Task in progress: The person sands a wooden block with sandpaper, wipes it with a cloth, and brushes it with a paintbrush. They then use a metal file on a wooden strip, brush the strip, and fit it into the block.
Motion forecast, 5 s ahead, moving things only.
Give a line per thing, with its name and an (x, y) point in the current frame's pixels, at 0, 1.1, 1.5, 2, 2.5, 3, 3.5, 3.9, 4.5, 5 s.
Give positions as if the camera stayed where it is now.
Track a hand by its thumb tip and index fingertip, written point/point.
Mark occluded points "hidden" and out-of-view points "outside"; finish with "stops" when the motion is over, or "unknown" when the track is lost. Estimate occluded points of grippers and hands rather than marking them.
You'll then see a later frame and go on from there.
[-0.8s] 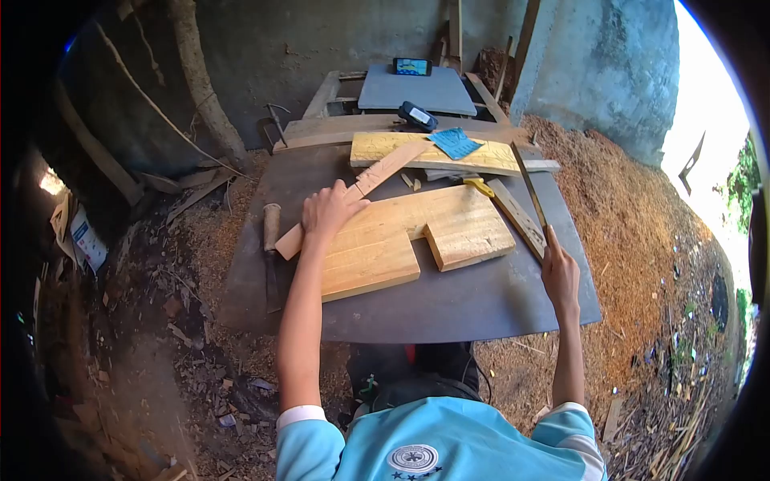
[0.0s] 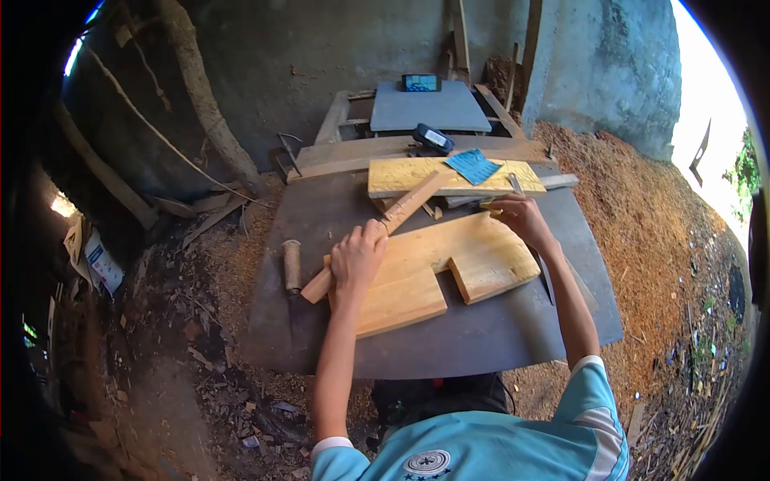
wooden strip: (384, 226) (374, 231) (374, 231) (373, 225) (380, 224) (383, 219) (276, 154) (325, 167) (325, 164) (308, 189)
yellow-handled paintbrush: (493, 207) (407, 192) (387, 193) (399, 199) (406, 213) (424, 204) (442, 184) (437, 183) (416, 193) (419, 165)
left hand: (383, 239)/(372, 224) (383, 240)/(364, 222) (379, 241)/(367, 223) (385, 239)/(376, 234) (381, 246)/(378, 224) (379, 236)/(372, 221) (295, 145)/(256, 130) (320, 134)/(309, 120) (235, 2)/(248, 47) (207, 37)/(225, 72)
right hand: (497, 215)/(492, 201) (386, 210)/(386, 206) (379, 207)/(390, 211) (383, 212)/(387, 211) (395, 227)/(394, 219) (411, 221)/(403, 214) (423, 184)/(416, 168) (424, 174)/(415, 176) (422, 181)/(405, 174) (423, 157)/(407, 155)

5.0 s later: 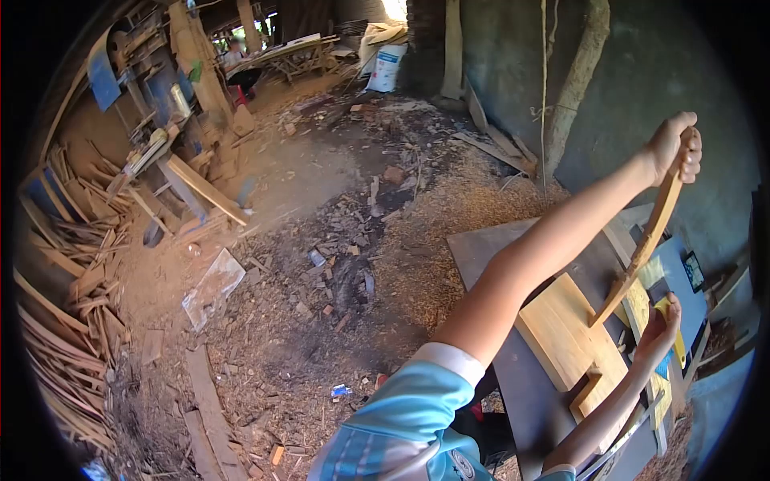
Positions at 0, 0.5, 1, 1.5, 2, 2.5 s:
wooden strip: (647, 242) (648, 237) (663, 250) (674, 248) (677, 250) (686, 263)
yellow-handled paintbrush: (665, 310) (662, 318) (664, 311) (664, 329) (660, 332) (670, 338)
left hand: (691, 115)/(683, 142) (681, 120)/(682, 143) (714, 144)/(710, 169) (729, 154)/(713, 171) (720, 137)/(710, 165) (735, 157)/(726, 183)
right hand: (673, 310)/(669, 297) (665, 304)/(665, 286) (670, 313)/(667, 296) (659, 324)/(661, 323) (654, 340)/(655, 340) (668, 341)/(669, 341)

